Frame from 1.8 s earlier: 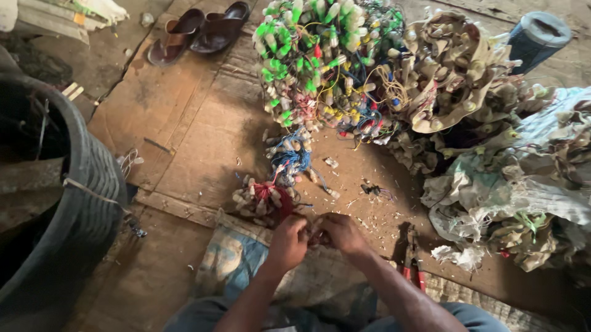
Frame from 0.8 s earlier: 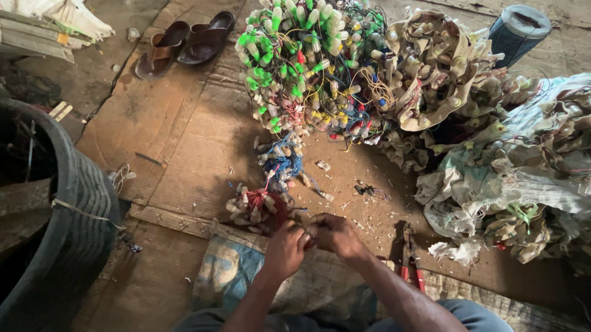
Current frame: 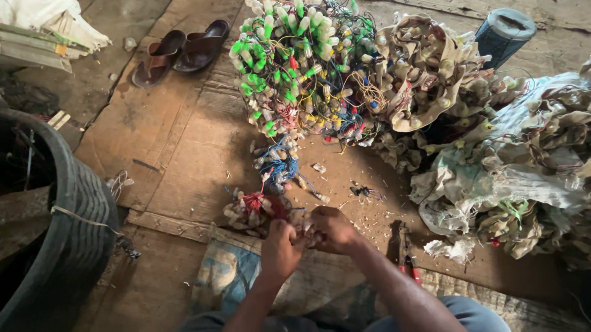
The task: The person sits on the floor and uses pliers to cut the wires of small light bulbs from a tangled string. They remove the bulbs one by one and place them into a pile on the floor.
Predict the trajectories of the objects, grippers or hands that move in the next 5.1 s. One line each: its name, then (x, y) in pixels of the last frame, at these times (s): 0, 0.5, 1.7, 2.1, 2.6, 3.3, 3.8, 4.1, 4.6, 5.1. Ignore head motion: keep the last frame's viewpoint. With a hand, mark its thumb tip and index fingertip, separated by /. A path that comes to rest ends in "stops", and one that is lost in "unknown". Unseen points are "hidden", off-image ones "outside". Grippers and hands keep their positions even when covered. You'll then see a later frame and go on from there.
left hand: (305, 239)/(292, 235) (301, 233)/(298, 232) (302, 231)/(300, 228) (295, 227)/(293, 228) (306, 240)/(301, 226) (300, 236)/(301, 228) (299, 232)/(297, 227) (297, 242)/(299, 238) (286, 223)/(282, 211) (292, 236)/(291, 228)
right hand: (310, 219)/(308, 222) (306, 221)/(305, 227) (316, 221)/(316, 218) (318, 217)/(318, 223) (310, 225)/(307, 228) (309, 225)/(308, 228) (329, 209)/(328, 210) (307, 229)/(305, 237) (313, 232)/(304, 230) (311, 238)/(304, 235)

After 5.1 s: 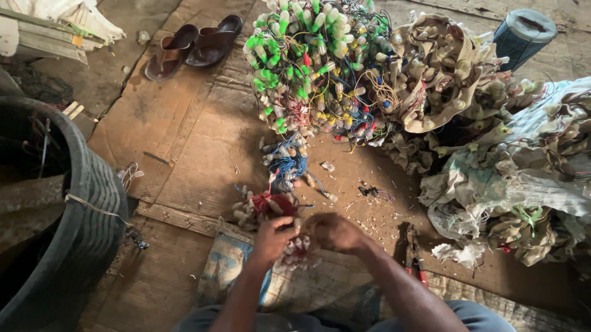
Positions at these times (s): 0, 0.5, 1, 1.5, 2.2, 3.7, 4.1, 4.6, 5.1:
left hand: (296, 233)/(295, 225) (306, 231)/(302, 220) (301, 232)/(300, 230) (299, 222)/(300, 220) (291, 252)/(292, 219) (310, 230)/(304, 224) (304, 236)/(304, 228) (308, 235)/(305, 216) (317, 235)/(319, 233)
right hand: (315, 235)/(308, 232) (313, 220)/(310, 223) (312, 222)/(308, 219) (337, 208)/(331, 201) (474, 263)/(476, 266) (316, 240)/(314, 227) (320, 241)/(309, 224) (322, 240)/(315, 219) (319, 222)/(317, 221)

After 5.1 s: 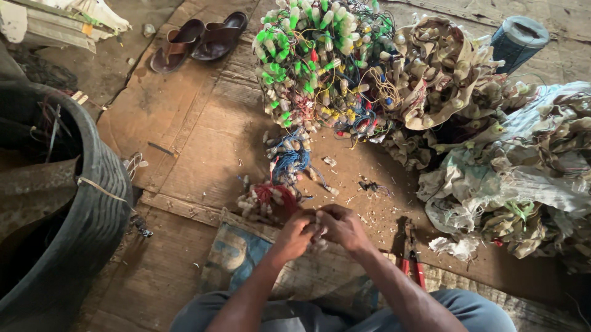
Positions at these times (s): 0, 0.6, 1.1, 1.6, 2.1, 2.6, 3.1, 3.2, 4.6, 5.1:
red-wired bundle of small bulbs: (284, 204) (283, 204) (283, 204) (286, 209) (288, 207) (324, 211) (323, 210) (321, 209) (280, 211) (277, 208)
left hand: (319, 227)/(321, 225) (311, 229)/(312, 224) (312, 223)/(310, 220) (261, 202)/(255, 190) (260, 195)/(263, 192) (229, 190)/(243, 172) (310, 228)/(316, 213) (306, 223)/(313, 212) (306, 236)/(299, 227) (309, 222)/(301, 199)
right hand: (321, 214)/(318, 214) (324, 220)/(321, 214) (339, 208)/(339, 200) (316, 233)/(317, 223) (313, 219)/(318, 202) (331, 203)/(327, 204) (338, 200)/(338, 207) (341, 198)/(341, 206) (318, 221)/(327, 211) (311, 224)/(310, 219)

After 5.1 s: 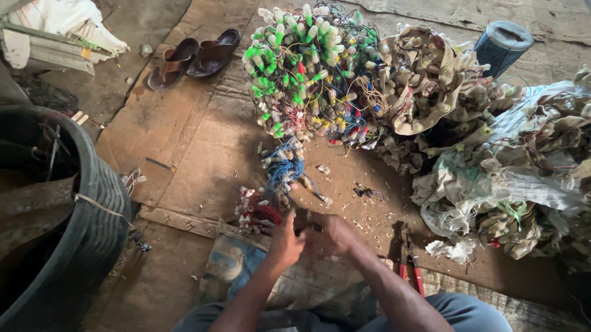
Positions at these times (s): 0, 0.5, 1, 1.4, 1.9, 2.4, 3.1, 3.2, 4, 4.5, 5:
left hand: (307, 231)/(298, 208) (307, 229)/(304, 227) (306, 229)/(305, 229) (307, 227)/(303, 227) (303, 225)/(300, 217) (316, 230)/(310, 220) (308, 226)/(306, 226) (308, 226)/(305, 226) (305, 224)/(303, 224) (303, 225)/(294, 205) (309, 229)/(304, 224)
right hand: (308, 233)/(308, 227) (315, 225)/(312, 226) (314, 223)/(313, 225) (320, 224)/(316, 218) (314, 229)/(312, 232) (317, 224)/(314, 216) (315, 220)/(309, 215) (315, 220)/(308, 215) (327, 221)/(324, 220) (320, 220)/(322, 220) (313, 223)/(312, 216)

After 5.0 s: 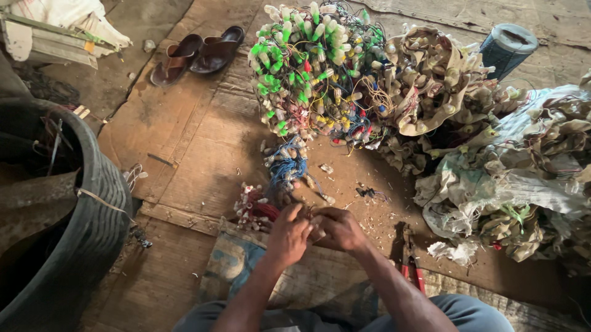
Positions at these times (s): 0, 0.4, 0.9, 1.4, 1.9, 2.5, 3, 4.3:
left hand: (310, 227)/(305, 222) (309, 225)/(305, 222) (310, 227)/(307, 222) (307, 221)/(304, 217) (303, 217)/(298, 211) (319, 238)/(315, 221) (308, 232)/(306, 230) (314, 236)/(314, 214)
right hand: (314, 221)/(313, 214) (319, 222)/(313, 215) (320, 218)/(317, 218) (426, 243)/(429, 244) (387, 236)/(384, 229) (325, 225)/(328, 228) (318, 228)/(316, 224) (321, 222)/(313, 216)

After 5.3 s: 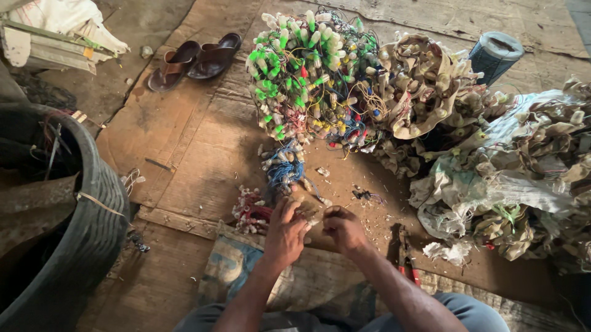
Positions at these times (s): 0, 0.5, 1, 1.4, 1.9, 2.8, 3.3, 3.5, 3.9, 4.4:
left hand: (307, 227)/(305, 221) (305, 222)/(308, 212) (287, 212)/(274, 196) (298, 255)/(290, 240) (306, 233)/(303, 224) (309, 231)/(307, 225) (285, 224)/(284, 220) (292, 235)/(292, 227) (306, 234)/(303, 210) (307, 233)/(308, 228)
right hand: (327, 221)/(326, 213) (332, 223)/(328, 217) (311, 232)/(309, 237) (310, 232)/(308, 237) (318, 223)/(319, 230) (333, 221)/(329, 214) (306, 233)/(308, 224) (316, 221)/(319, 214) (306, 228)/(304, 227) (318, 225)/(317, 230)

